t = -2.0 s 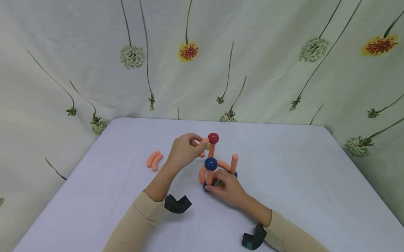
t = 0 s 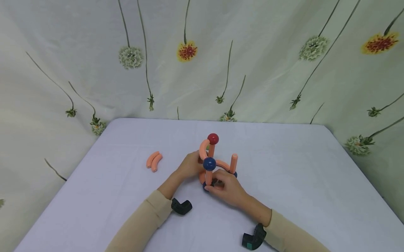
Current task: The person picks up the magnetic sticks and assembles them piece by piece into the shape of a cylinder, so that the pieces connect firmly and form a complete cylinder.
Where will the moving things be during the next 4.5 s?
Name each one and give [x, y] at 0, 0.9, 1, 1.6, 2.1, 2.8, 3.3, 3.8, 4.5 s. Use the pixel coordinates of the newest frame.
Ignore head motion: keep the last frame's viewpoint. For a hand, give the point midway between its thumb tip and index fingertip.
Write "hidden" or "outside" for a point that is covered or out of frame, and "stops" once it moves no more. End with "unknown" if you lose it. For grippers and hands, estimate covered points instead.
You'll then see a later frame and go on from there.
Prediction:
magnetic stick and ball structure: [216, 167] [210, 167] [209, 167] [205, 168] stops
curved peach magnetic stick: [203, 148] [197, 147] [196, 147] [193, 145] stops
green magnetic ball: [208, 148] [208, 148] [208, 148] [208, 148] [208, 148] [208, 148] [211, 145] [211, 145] [217, 146]
right hand: [199, 185] [205, 173] [207, 170] [215, 147] [211, 139] [205, 143] [202, 144] [201, 145] [209, 145]

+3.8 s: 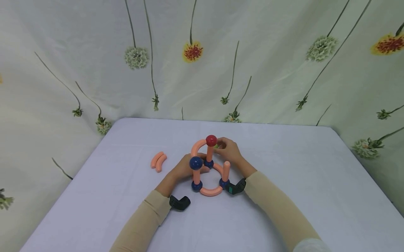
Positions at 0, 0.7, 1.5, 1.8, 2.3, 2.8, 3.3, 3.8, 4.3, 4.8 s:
green magnetic ball: [217, 146] [222, 147] [229, 152] [228, 154] [228, 158] stops
left hand: [202, 162] [202, 162] [202, 162] [202, 162] [202, 162] [202, 162] [201, 162] [201, 158] [192, 169] [194, 184]
right hand: [206, 145] [213, 146] [220, 151] [220, 153] [218, 156] [217, 158] [219, 156] [213, 166] stops

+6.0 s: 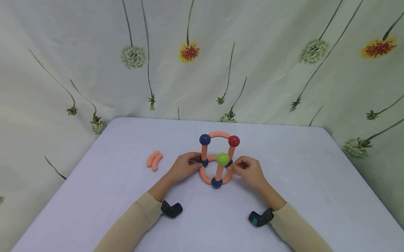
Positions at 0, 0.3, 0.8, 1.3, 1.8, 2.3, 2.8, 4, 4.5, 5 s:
curved peach magnetic stick: [219, 134] [223, 133] [227, 132] stops
curved peach magnetic stick: [156, 161] [156, 161] [156, 161] [156, 161] [156, 161] [156, 161] [156, 161] [161, 160] [184, 159] [200, 149]
left hand: [195, 159] [199, 158] [201, 154] [201, 154] [201, 154] [200, 154] [184, 156] [154, 159] [177, 159] [194, 148]
right hand: [223, 166] [226, 159] [223, 161] stops

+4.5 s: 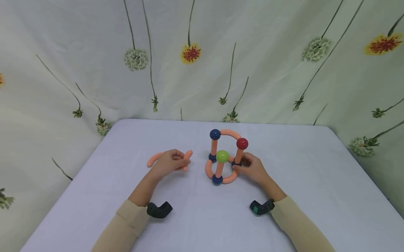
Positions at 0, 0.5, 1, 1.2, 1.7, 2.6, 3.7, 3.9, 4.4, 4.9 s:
curved peach magnetic stick: [231, 133] [231, 133] [231, 133] [231, 133] [231, 133] [231, 133] [233, 139] [234, 139] [238, 148] [244, 151]
green magnetic ball: [222, 157] [222, 157] [222, 157] [222, 157] [222, 157] [222, 157] [207, 156] [206, 156] [203, 155] [207, 151]
curved peach magnetic stick: [186, 159] [202, 149] [206, 145] [206, 144] [209, 144] [211, 145] [206, 140] [206, 140] [210, 140] [217, 138]
left hand: [180, 159] [196, 149] [199, 144] [199, 143] [202, 140] [198, 140] [200, 162] [202, 161] [209, 159] [214, 160]
right hand: [226, 162] [226, 162] [226, 162] [226, 162] [226, 162] [226, 162] [223, 172] [226, 170] [228, 163] [226, 162]

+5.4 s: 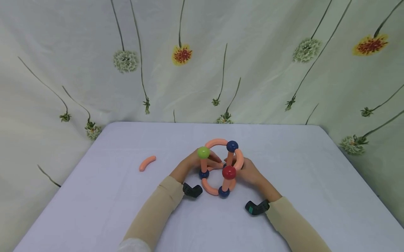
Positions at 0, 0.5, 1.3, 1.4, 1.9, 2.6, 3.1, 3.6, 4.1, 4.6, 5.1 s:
curved peach magnetic stick: [146, 162] [146, 162] [148, 161] [148, 161] [149, 160] [149, 159] [180, 162] [200, 167] [204, 166] [205, 165] [210, 164]

